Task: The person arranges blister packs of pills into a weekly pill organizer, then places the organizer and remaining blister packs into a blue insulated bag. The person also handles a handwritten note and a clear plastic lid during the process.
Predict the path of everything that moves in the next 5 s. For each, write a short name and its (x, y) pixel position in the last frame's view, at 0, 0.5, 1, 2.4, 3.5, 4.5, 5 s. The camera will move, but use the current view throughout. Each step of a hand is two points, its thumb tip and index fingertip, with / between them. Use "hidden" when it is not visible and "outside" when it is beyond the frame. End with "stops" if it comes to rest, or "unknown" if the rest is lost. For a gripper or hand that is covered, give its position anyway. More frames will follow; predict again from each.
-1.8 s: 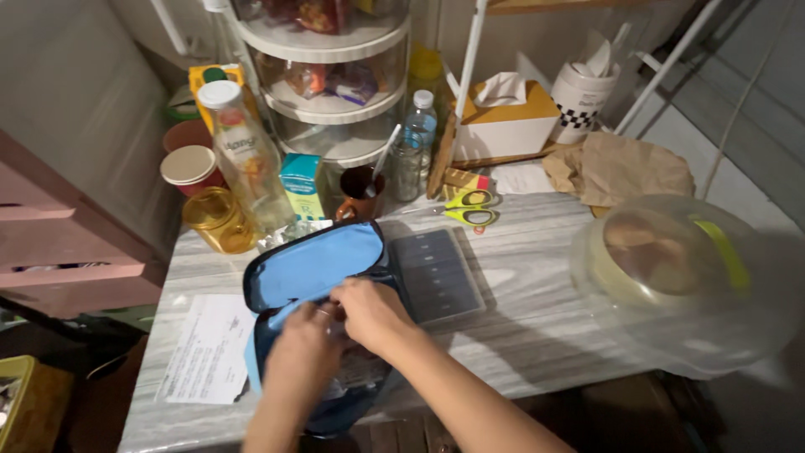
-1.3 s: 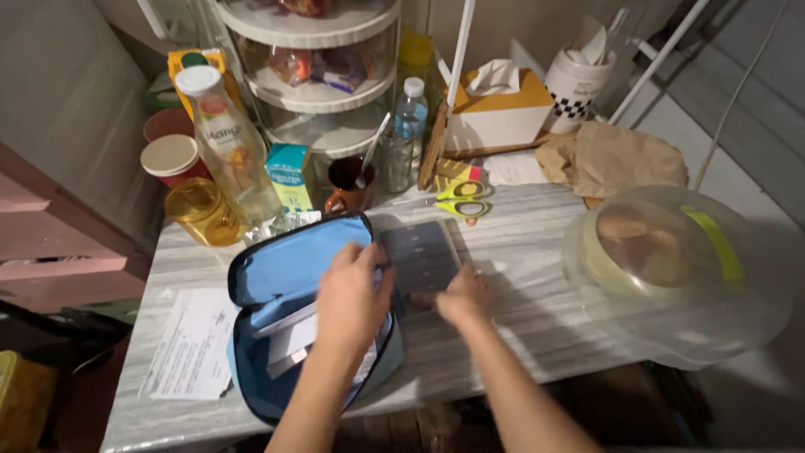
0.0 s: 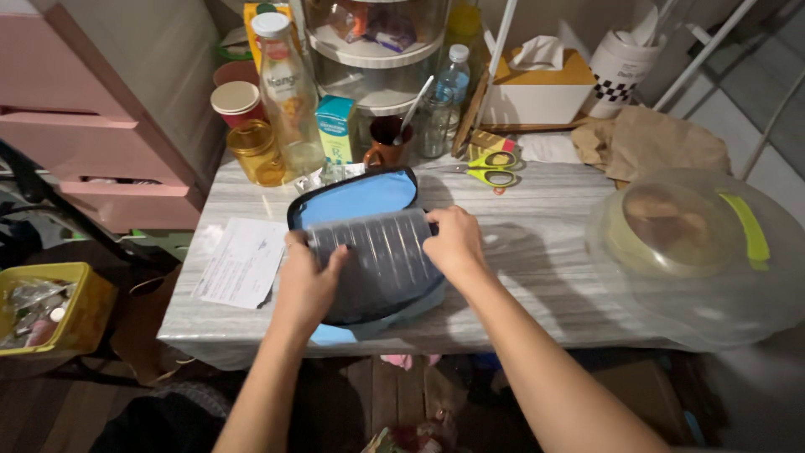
blue insulated bag: (365, 258) (467, 233) (506, 212) (482, 215) (515, 220) (511, 217) (491, 214)
translucent weekly pill organizer: (371, 262) (435, 252) (472, 243) (475, 259) hidden hidden hidden
left hand: (341, 256)/(306, 245) (406, 242)/(384, 207) (490, 278)/(509, 222) (430, 185)/(412, 183) (426, 221)/(408, 200) (504, 170)/(501, 167) (524, 185)/(522, 172)
right hand: (436, 236)/(427, 217) (510, 240)/(503, 215) (488, 282)/(501, 278) (536, 207)/(544, 209) (568, 231)/(558, 213) (539, 201)/(517, 189) (534, 195)/(524, 187)

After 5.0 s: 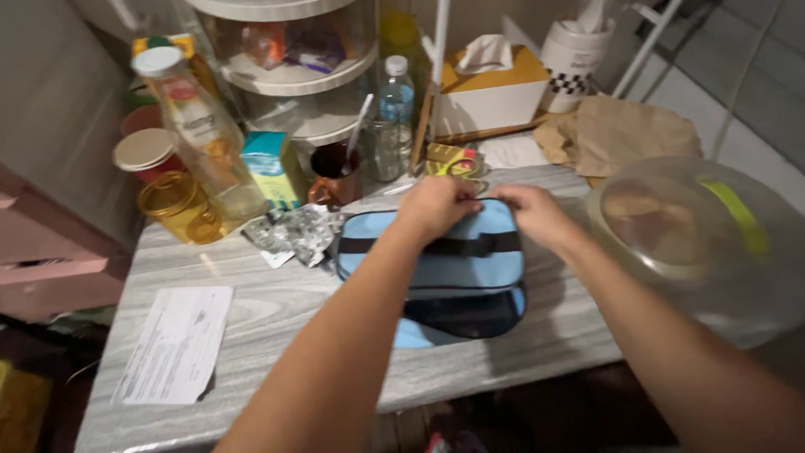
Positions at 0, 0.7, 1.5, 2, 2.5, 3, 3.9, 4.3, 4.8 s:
blue insulated bag: (434, 267) (436, 266) (459, 282) (442, 256) (441, 258) (451, 259) (457, 251) (467, 231) (407, 212)
left hand: (480, 209)/(476, 193) (471, 202)/(474, 187) (466, 214)/(482, 198) (420, 197)/(415, 197) (456, 180)/(452, 185) (384, 242)/(352, 238) (476, 208)/(475, 188) (493, 160)/(496, 140) (414, 95)/(417, 101)
right hand: (495, 214)/(482, 207) (506, 224)/(494, 218) (510, 221)/(511, 214) (545, 230)/(541, 221) (536, 281)/(535, 274) (502, 260)/(531, 223) (536, 242)/(542, 235) (552, 269)/(519, 267) (473, 270)/(463, 258)

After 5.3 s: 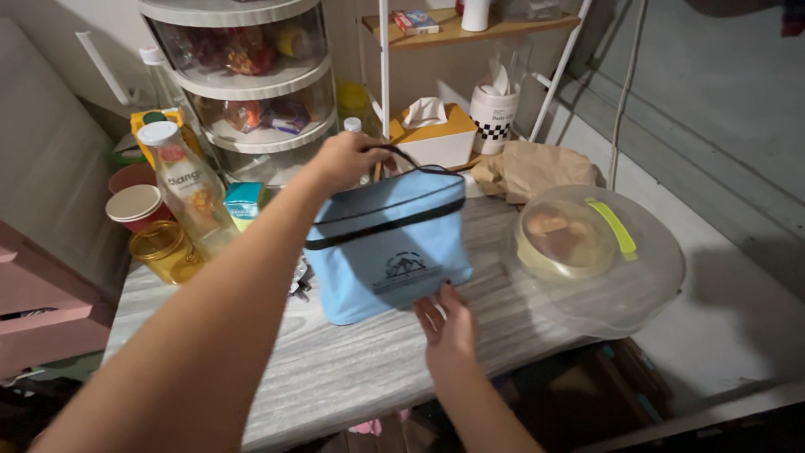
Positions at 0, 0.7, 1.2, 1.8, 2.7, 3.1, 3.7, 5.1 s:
blue insulated bag: (390, 244) (405, 253) stops
left hand: (385, 156)/(388, 162) (405, 176)/(409, 172) (409, 182)/(409, 173) (414, 181)/(416, 171) (415, 179)/(413, 169) (411, 177)/(409, 165) (412, 174)/(410, 164) (418, 211)/(418, 193)
right hand: (447, 290)/(443, 285) (449, 306)/(449, 303) (448, 306)/(448, 306) (451, 305)/(448, 304) (454, 305)/(451, 301) (455, 305)/(452, 304) (457, 305)/(453, 301) (471, 294)/(445, 297)

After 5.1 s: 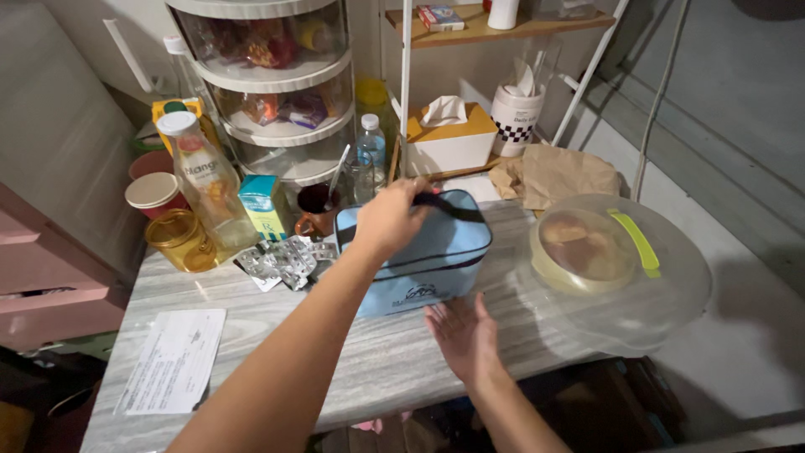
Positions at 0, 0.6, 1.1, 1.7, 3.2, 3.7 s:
left hand: (430, 210)/(431, 190) (374, 251)/(330, 220) (346, 255)/(338, 243) (358, 258)/(346, 247) (356, 255)/(343, 240) (362, 250)/(338, 228)
right hand: (480, 296)/(452, 297) (471, 258)/(478, 243) (470, 263)/(475, 249) (484, 272)/(490, 261) (463, 253)/(477, 224) (481, 239)/(488, 217)

